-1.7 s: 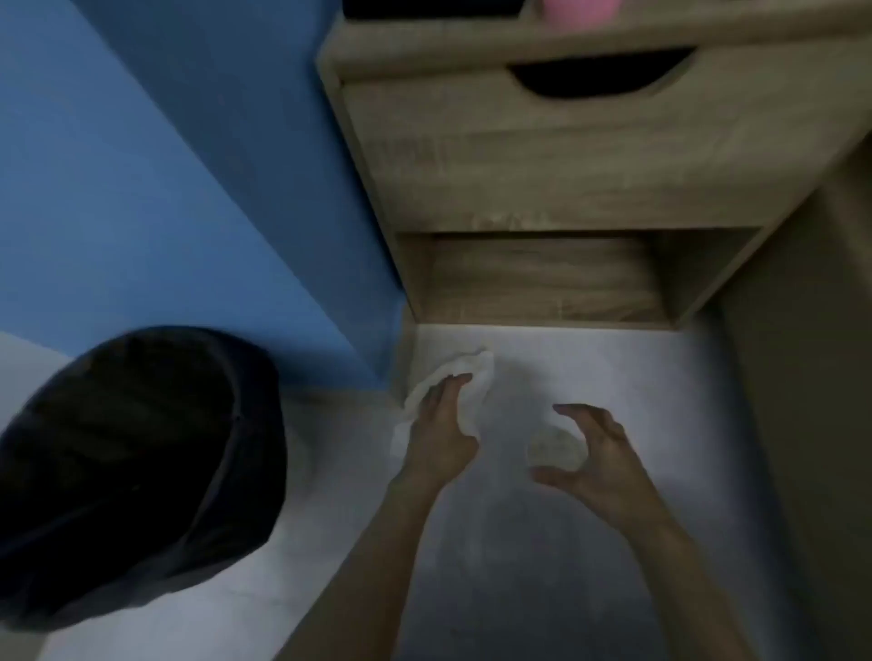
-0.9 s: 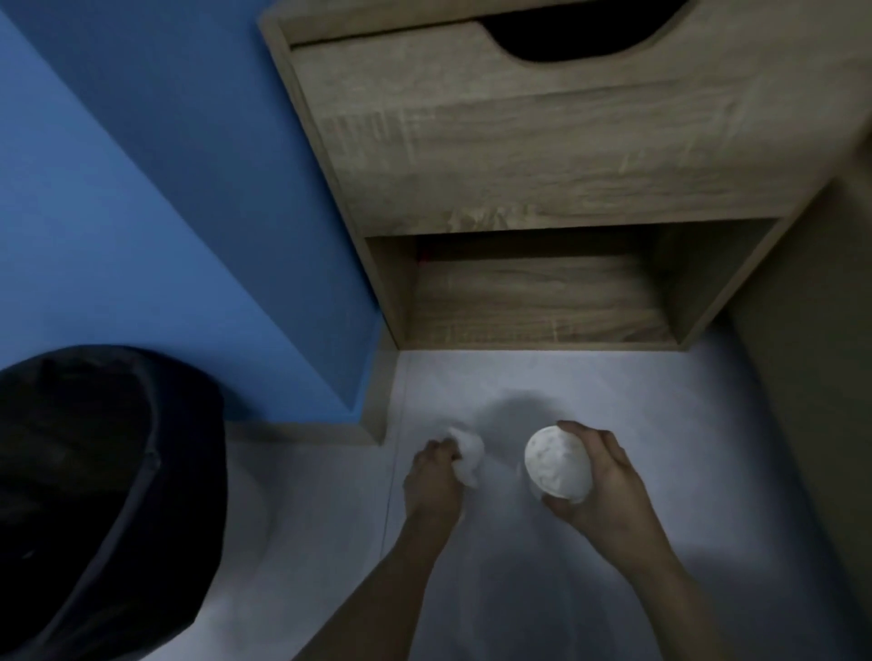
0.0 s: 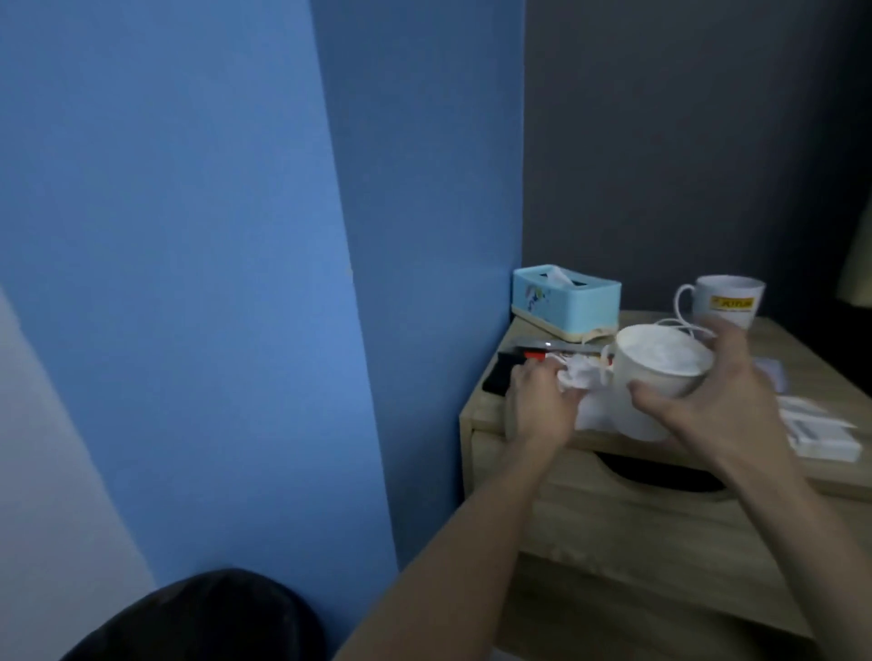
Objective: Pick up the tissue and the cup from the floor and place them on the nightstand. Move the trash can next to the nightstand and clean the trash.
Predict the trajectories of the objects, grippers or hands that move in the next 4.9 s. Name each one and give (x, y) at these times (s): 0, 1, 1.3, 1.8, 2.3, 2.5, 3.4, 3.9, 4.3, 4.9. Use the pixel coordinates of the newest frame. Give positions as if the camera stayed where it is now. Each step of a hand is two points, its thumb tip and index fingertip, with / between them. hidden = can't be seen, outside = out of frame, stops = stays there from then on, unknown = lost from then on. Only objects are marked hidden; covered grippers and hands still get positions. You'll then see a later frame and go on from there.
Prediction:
crumpled white tissue: (583, 382) (554, 379) (559, 390) (505, 372) (526, 409) (562, 404) (523, 409) stops
white paper cup with handle: (654, 380) (604, 379) (606, 371) (618, 359) stops
left hand: (580, 386)/(564, 374) (571, 405)/(567, 385) (575, 409)/(569, 380) (601, 359)/(591, 318) (593, 411)/(570, 376) (567, 358)/(561, 327) unknown
right hand: (630, 389)/(685, 319) (582, 401)/(626, 336) (577, 398)/(636, 326) (770, 266)/(796, 216) (844, 351)/(845, 254) (810, 325)/(795, 241) unknown

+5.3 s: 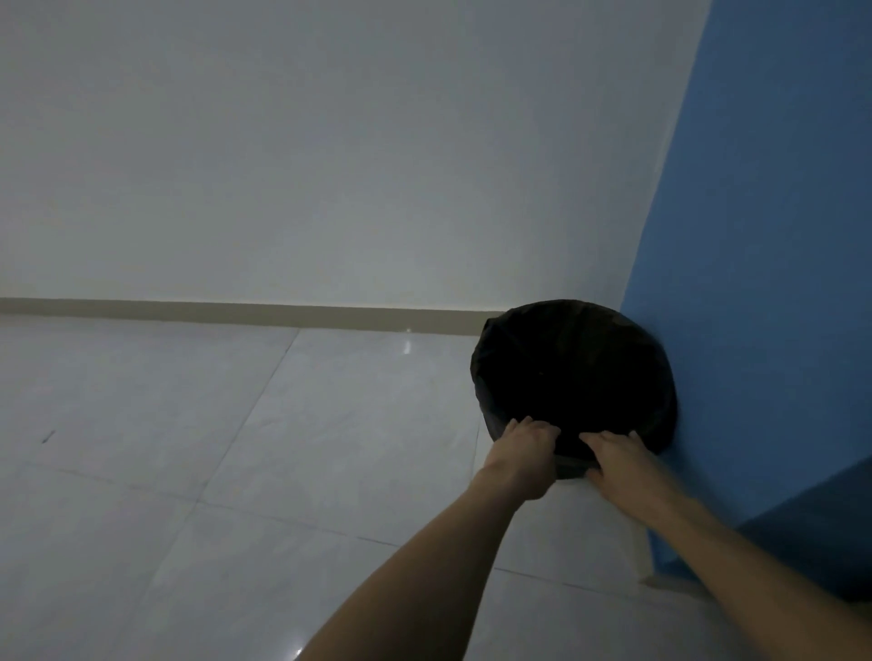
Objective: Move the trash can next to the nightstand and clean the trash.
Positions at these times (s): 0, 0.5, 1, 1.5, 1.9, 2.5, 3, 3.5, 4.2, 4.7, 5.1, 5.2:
trash can with black liner: (574, 386) (573, 435) outside outside stops
left hand: (545, 456)/(555, 428) (525, 534)/(545, 521) outside outside unknown
right hand: (588, 463)/(577, 434) (608, 544)/(591, 549) outside unknown

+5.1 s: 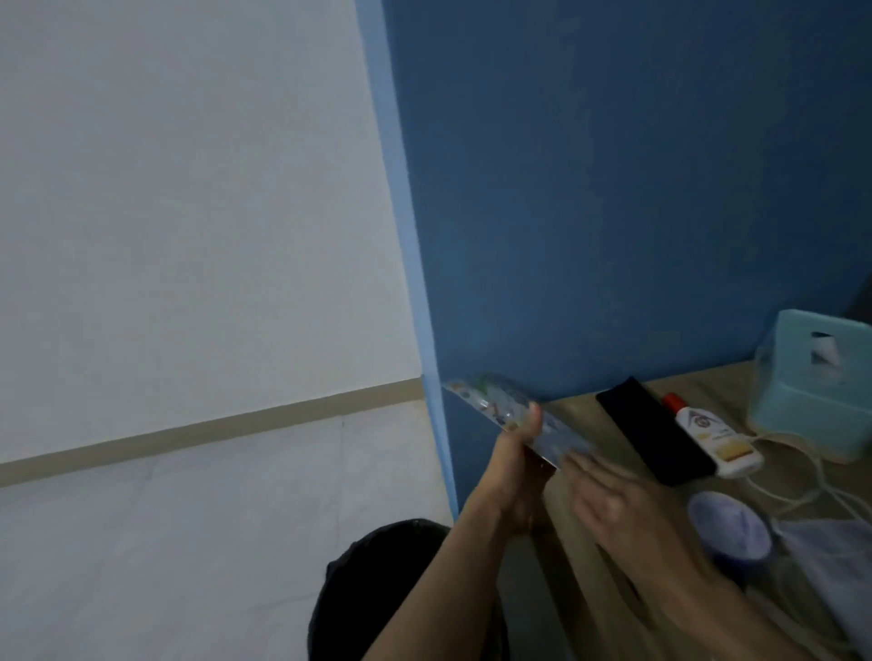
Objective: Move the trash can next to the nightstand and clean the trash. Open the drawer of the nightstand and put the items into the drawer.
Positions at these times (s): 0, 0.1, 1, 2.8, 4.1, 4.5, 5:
blue printed plastic wrapper: (518, 420) (466, 437) (404, 652) (378, 440) stops
wooden nightstand drawer: (593, 579) (593, 579) (593, 579) (593, 579) (603, 624) (601, 621) (611, 629)
left hand: (529, 413)/(546, 417) (486, 453)/(493, 443) (388, 623)/(395, 646) (450, 500)/(464, 498) (621, 607)/(614, 599) (619, 614)/(595, 600) (600, 609)/(581, 594)
right hand: (555, 476)/(551, 475) (500, 498)/(498, 487) outside/(500, 625) (503, 462)/(473, 466) (654, 619)/(658, 571) (647, 627)/(663, 576) (651, 624)/(660, 562)

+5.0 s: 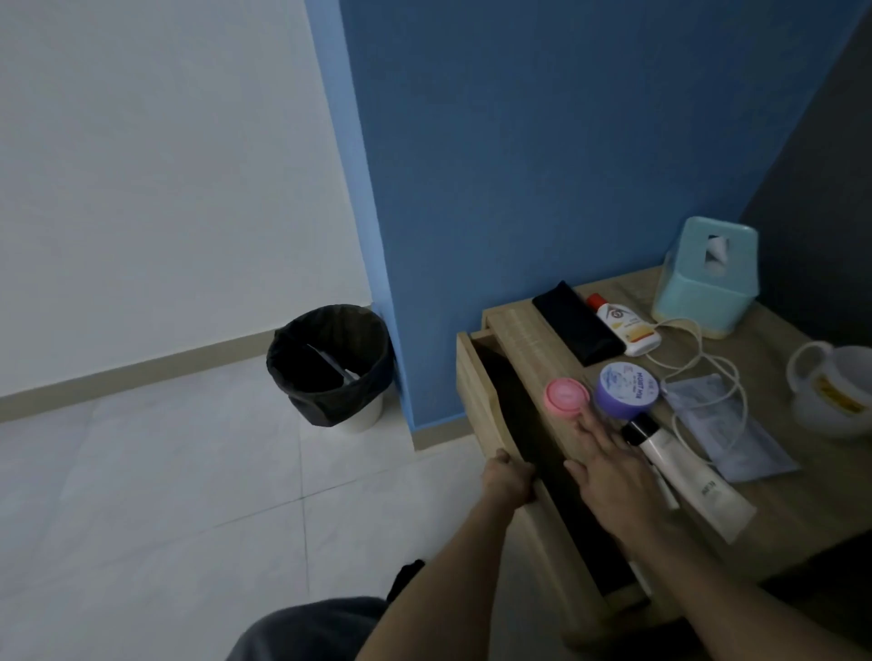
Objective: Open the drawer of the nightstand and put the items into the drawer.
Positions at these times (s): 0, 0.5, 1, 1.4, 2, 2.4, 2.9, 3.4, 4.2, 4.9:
wooden nightstand drawer: (538, 477) (511, 492) (488, 505) (487, 470) stops
small pink round jar: (567, 397) (567, 397) (567, 397) (580, 393) (626, 409) (657, 420) (592, 385) hidden hidden hidden
flat white plastic packet: (729, 428) (729, 428) (729, 428) (729, 428) (728, 424) (773, 441) (715, 378) (490, 505) (507, 548) (507, 548)
white charger plug: (665, 489) (665, 489) (665, 489) (665, 489) (665, 489) (665, 489) (665, 489) (665, 489) (665, 489) (629, 471)
white tube with black cap: (691, 477) (691, 477) (691, 477) (691, 477) (691, 477) (691, 477) (691, 477) (691, 477) (691, 477) (665, 464)
left hand: (530, 463)/(516, 456) (467, 487)/(459, 479) (425, 483)/(397, 457) (610, 410)/(586, 363) (606, 414)/(595, 390) (694, 436)/(678, 395) (622, 399)/(603, 367) (459, 496)/(453, 477) (524, 458)/(522, 425) (649, 493)/(613, 438)
right hand: (568, 466)/(576, 422) (572, 470)/(581, 430) (575, 462)/(581, 419) (738, 438)/(764, 418) (714, 467)/(778, 456) (746, 479)/(809, 463) (720, 402)/(723, 382) (505, 527)/(521, 517) (541, 463)/(536, 444) (658, 508)/(689, 492)

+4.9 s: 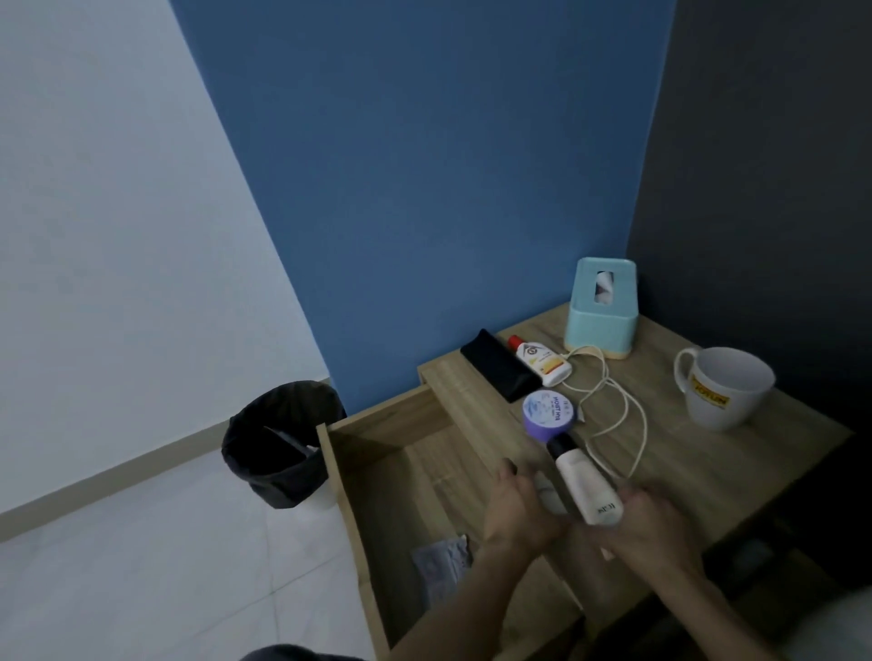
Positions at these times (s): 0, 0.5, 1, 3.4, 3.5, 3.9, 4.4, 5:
white tube with black cap: (587, 484) (441, 506) (439, 544) (437, 537) stops
flat black pouch: (500, 365) (500, 365) (500, 365) hidden (366, 474) (376, 487) stops
purple round jar: (548, 414) (548, 414) (548, 414) (417, 479) (414, 473) (421, 480) stops
white bottle with red cap: (542, 361) (542, 361) (542, 361) (542, 361) (542, 361) (542, 361) (536, 360) (528, 372)
left hand: (571, 513)/(537, 467) (431, 549)/(397, 514) (415, 550)/(399, 530) unknown
right hand: (579, 526)/(607, 506) (429, 543)/(464, 526) (441, 557)/(453, 546) (413, 486)/(422, 453) (410, 471)/(417, 437) (532, 364)/(541, 350) (580, 406)/(596, 382) (569, 401)/(582, 367)

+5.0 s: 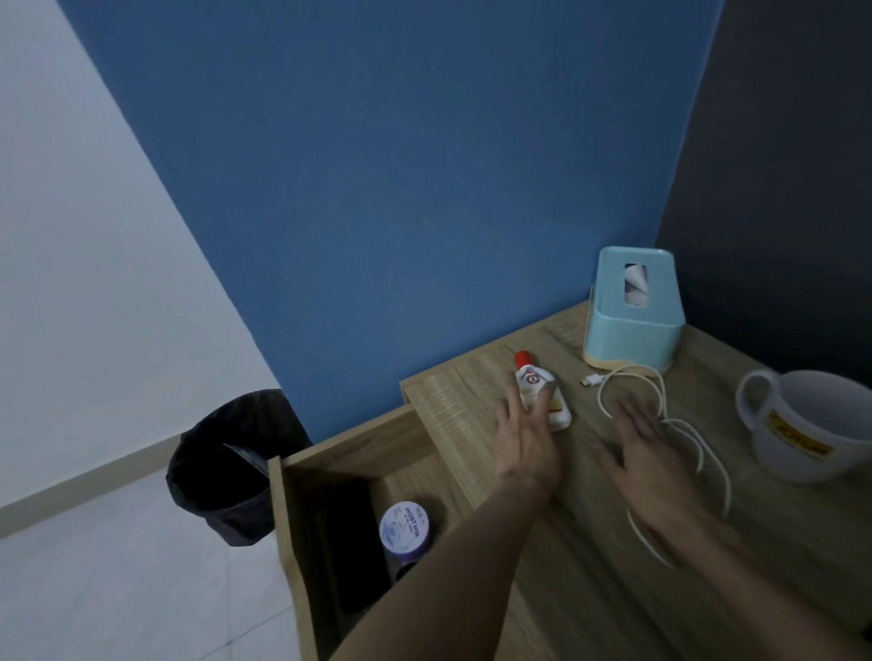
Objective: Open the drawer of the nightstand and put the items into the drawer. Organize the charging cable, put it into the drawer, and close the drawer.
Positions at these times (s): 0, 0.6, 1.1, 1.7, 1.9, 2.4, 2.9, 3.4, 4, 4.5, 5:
white bottle with red cap: (541, 393) (495, 448) outside outside outside hidden hidden hidden hidden hidden hidden
white charging cable: (665, 436) (665, 436) (665, 436) (665, 436) (665, 436) (659, 449) (639, 451) hidden hidden hidden hidden
left hand: (548, 431)/(548, 382) (458, 478)/(460, 449) (355, 586)/(363, 566) (358, 591)/(366, 572) (359, 600)/(371, 580) (493, 508)/(510, 467) (665, 489)/(661, 499) unknown
right hand: (600, 438)/(616, 391) (480, 461)/(498, 452) outside/(429, 660) outside (484, 546)/(485, 529) (663, 531)/(658, 511) (678, 492)/(668, 522) unknown

